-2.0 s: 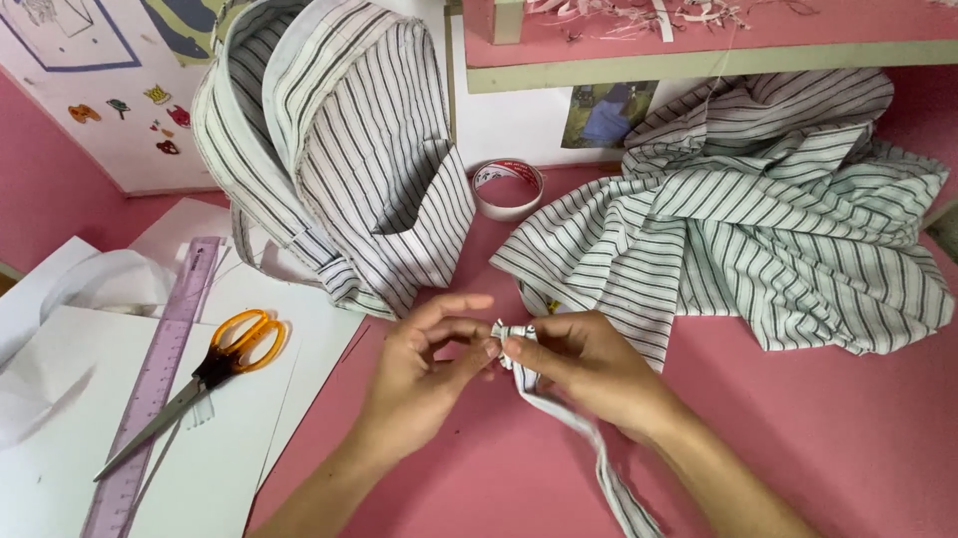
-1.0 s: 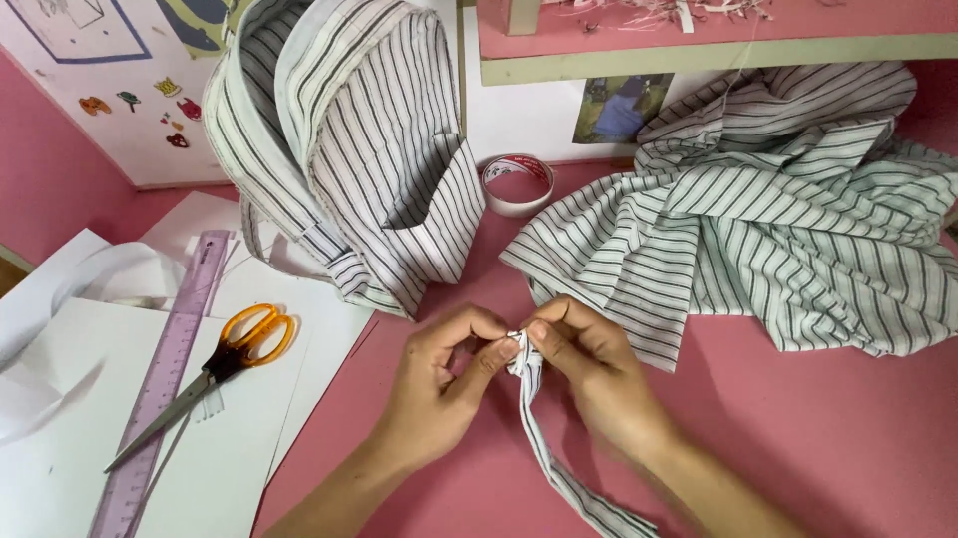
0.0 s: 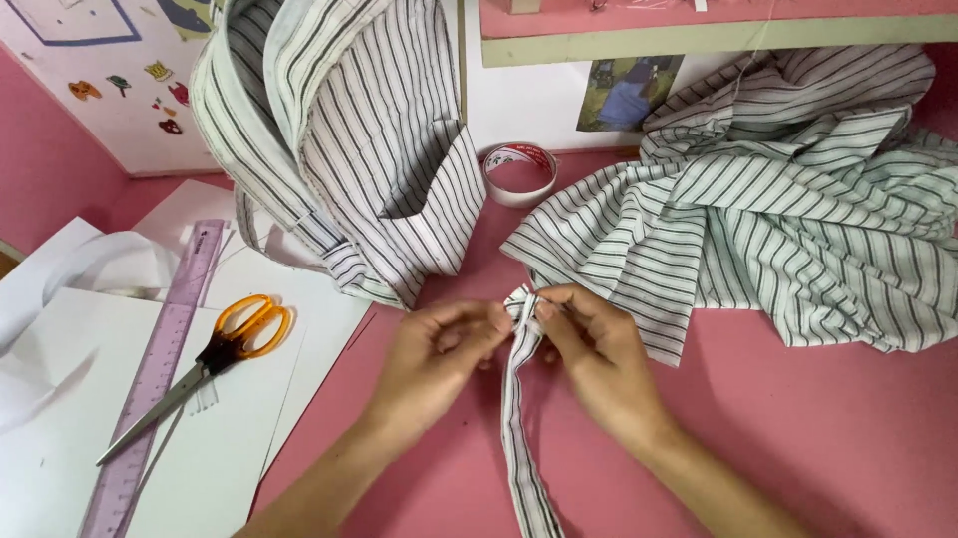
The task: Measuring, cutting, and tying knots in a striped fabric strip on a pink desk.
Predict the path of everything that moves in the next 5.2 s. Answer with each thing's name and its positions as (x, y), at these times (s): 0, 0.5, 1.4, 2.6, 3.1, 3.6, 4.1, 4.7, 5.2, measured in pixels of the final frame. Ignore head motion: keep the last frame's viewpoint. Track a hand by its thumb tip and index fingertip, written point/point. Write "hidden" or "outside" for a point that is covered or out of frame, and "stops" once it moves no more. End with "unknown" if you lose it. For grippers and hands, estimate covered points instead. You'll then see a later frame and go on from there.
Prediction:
striped fabric strip: (512, 389) (499, 392) (500, 339) (513, 339) (524, 329) (523, 336) (530, 341) (525, 338) (520, 344)
left hand: (505, 324)/(512, 314) (512, 328)/(506, 333) (476, 320)/(490, 329) (509, 331)/(510, 326) (514, 327)/(513, 333) (534, 346)/(531, 339) (541, 352)/(527, 372) (532, 345)/(526, 363) (535, 345)/(531, 356)
right hand: (538, 311)/(523, 314) (525, 327)/(521, 333) (547, 313)/(516, 293) (536, 330)/(536, 320) (550, 310)/(551, 302) (534, 325)/(531, 290) (544, 310)/(542, 286) (550, 310)/(542, 281) (531, 326)/(523, 289)

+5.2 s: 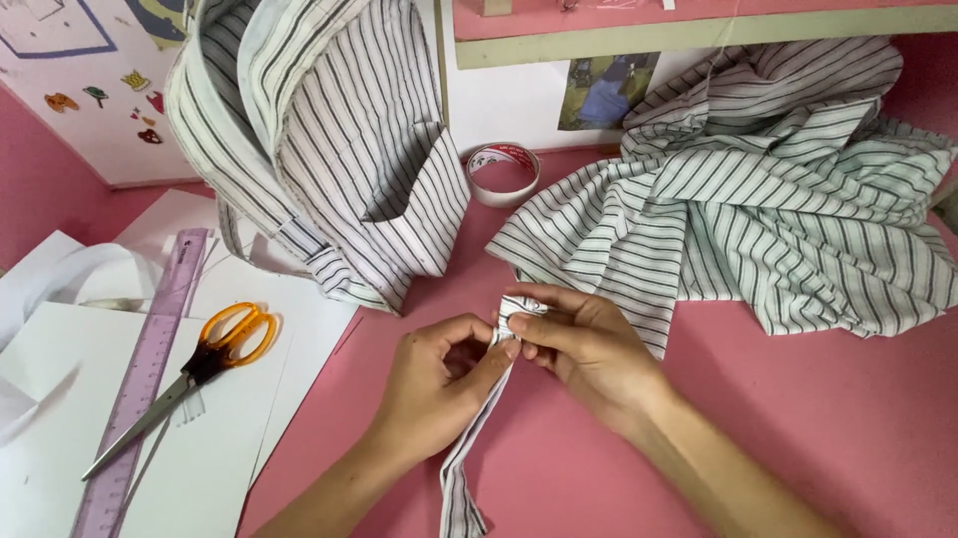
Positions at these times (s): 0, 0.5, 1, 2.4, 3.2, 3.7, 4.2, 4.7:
striped fabric strip: (503, 344) (496, 362) (499, 372) (527, 351) (532, 340) (535, 323) (544, 331) (543, 334)
left hand: (517, 344)/(514, 355) (498, 337)/(501, 320) (496, 345)/(496, 332) (506, 353)/(505, 306) (468, 336)/(484, 305) (461, 335)/(480, 296) (479, 331)/(464, 302) (478, 334)/(474, 355)
right hand: (514, 325)/(506, 288) (521, 332)/(520, 308) (526, 324)/(514, 316) (503, 367)/(485, 352) (502, 355)/(489, 315) (512, 319)/(497, 311) (527, 327)/(514, 324) (518, 331)/(511, 321)

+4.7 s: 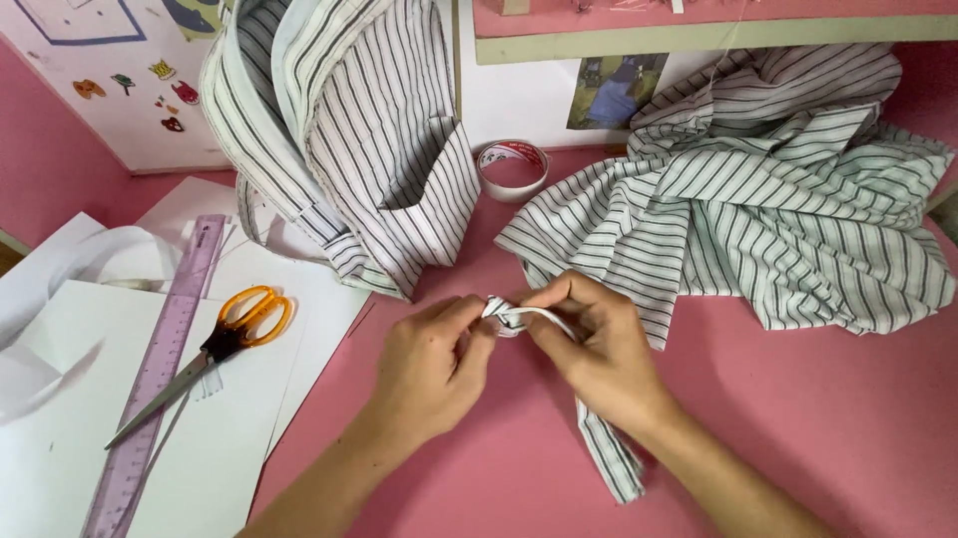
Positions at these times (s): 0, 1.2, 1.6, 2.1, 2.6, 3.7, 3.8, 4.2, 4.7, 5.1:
striped fabric strip: (551, 318) (524, 283) (507, 320) (524, 367) (500, 310) (546, 343) (540, 338) (516, 315) (544, 334) (544, 334)
left hand: (489, 318)/(484, 338) (416, 273)/(442, 252) (459, 282)/(465, 264) (509, 318)/(524, 308) (473, 294)/(471, 241) (453, 325)/(466, 229) (450, 307)/(463, 222) (432, 272)/(466, 234) (505, 346)/(529, 268) (508, 357)/(487, 233)
right hand: (527, 315)/(520, 305) (545, 298)/(536, 292) (517, 323)/(497, 297) (505, 342)/(502, 297) (513, 345)/(509, 353) (648, 308)/(605, 289) (637, 318)/(600, 299) (554, 324)/(531, 292) (526, 322)/(544, 302) (535, 306)/(547, 294)

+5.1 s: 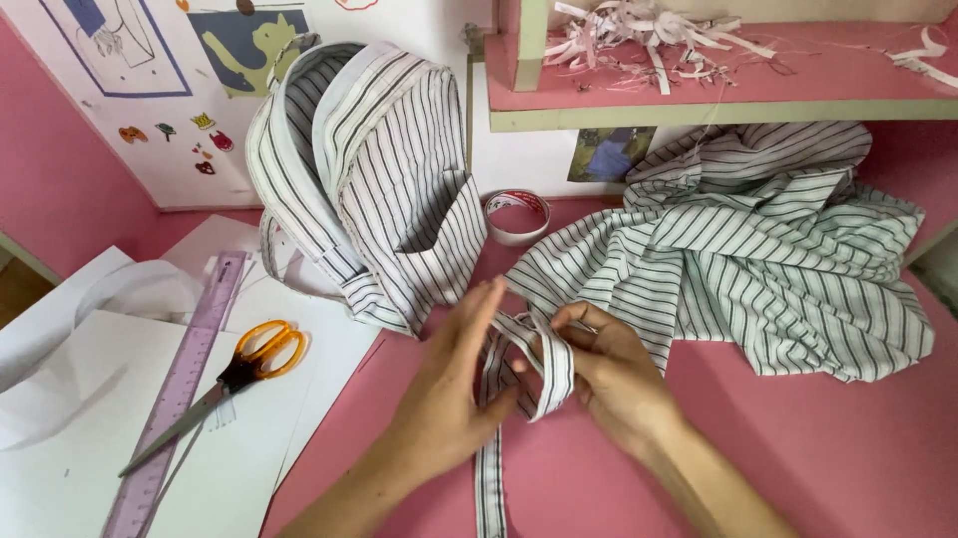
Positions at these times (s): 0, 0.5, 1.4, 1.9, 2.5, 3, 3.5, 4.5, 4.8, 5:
striped fabric strip: (548, 374) (543, 395) (550, 452) (548, 438) (493, 339) (496, 343) (496, 348) (490, 319) (518, 317) (523, 322)
left hand: (514, 395)/(498, 280) (454, 351)/(474, 346) (335, 419)/(356, 430) (547, 451)/(575, 414) (482, 360)/(490, 327) (480, 334)/(489, 328) (488, 350)/(493, 339) (475, 347)/(478, 328) (491, 354)/(501, 316) (464, 329)/(481, 312)
right hand: (540, 347)/(551, 336) (645, 432)/(628, 375) (783, 504)/(756, 481) (555, 471)/(554, 438) (511, 353)/(511, 362) (523, 361)/(528, 390) (510, 360)/(512, 373) (529, 352)/(531, 331) (524, 349)/(520, 353) (539, 337)/(538, 341)

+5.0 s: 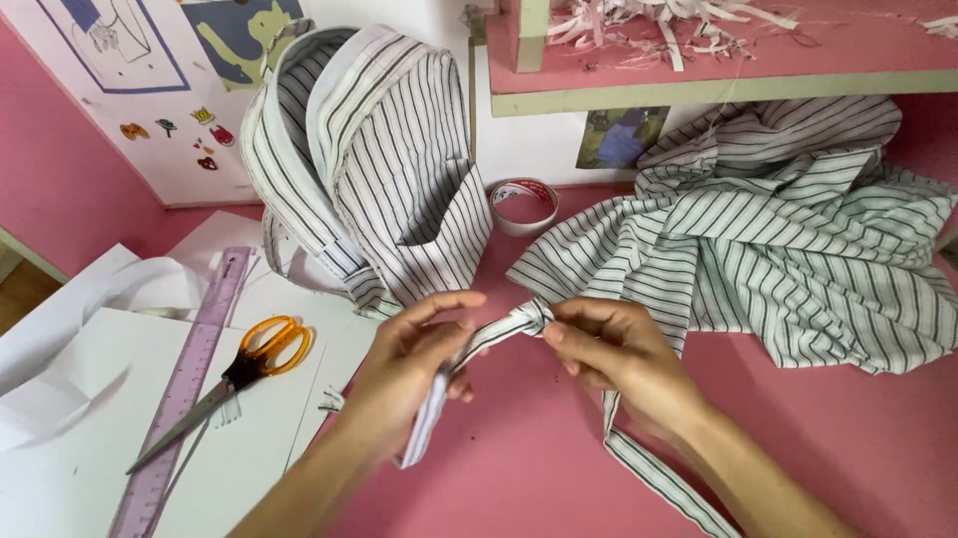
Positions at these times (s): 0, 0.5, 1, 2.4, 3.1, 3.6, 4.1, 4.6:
striped fabric strip: (530, 318) (523, 401) (522, 370) (523, 350) (504, 364) (514, 388) (508, 367) (525, 355)
left hand: (469, 326)/(487, 308) (513, 401)/(520, 389) (506, 380)/(502, 395) (455, 311)/(478, 316) (496, 365)/(512, 340) (520, 388)/(520, 380) (502, 361)/(485, 385) (522, 375)/(521, 357)
right hand: (547, 334)/(547, 339) (532, 388)/(526, 395) (544, 350)/(537, 358) (552, 346)/(533, 351) (532, 364)/(517, 336) (521, 381)/(515, 364) (530, 366)/(524, 357) (543, 354)/(548, 351)

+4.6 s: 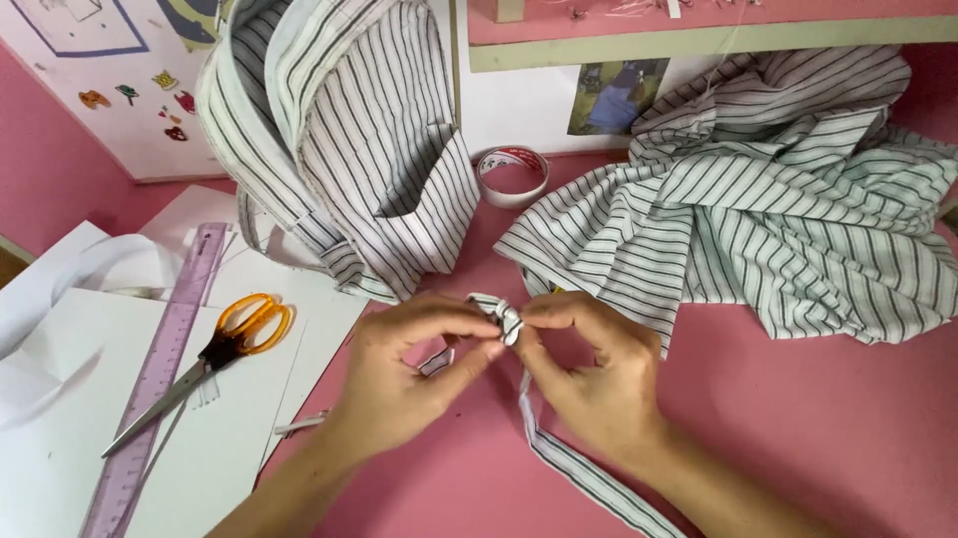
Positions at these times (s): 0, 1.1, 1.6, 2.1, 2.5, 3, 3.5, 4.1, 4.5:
striped fabric strip: (506, 324) (504, 309) (507, 305) (512, 301) (506, 322) (518, 306) (515, 320) (507, 322) (504, 320)
left hand: (503, 345)/(502, 326) (502, 346)/(499, 310) (509, 337)/(477, 308) (486, 322)/(477, 318) (491, 332)/(491, 293) (495, 346)/(493, 285) (494, 330)/(493, 321) (492, 337)/(498, 315) (473, 319)/(485, 305)
right hand: (526, 323)/(530, 320) (507, 330)/(503, 288) (505, 335)/(502, 260) (513, 322)/(509, 247) (519, 335)/(494, 264) (511, 333)/(505, 281) (511, 349)/(499, 331) (501, 339)/(522, 320) (493, 352)/(518, 305)

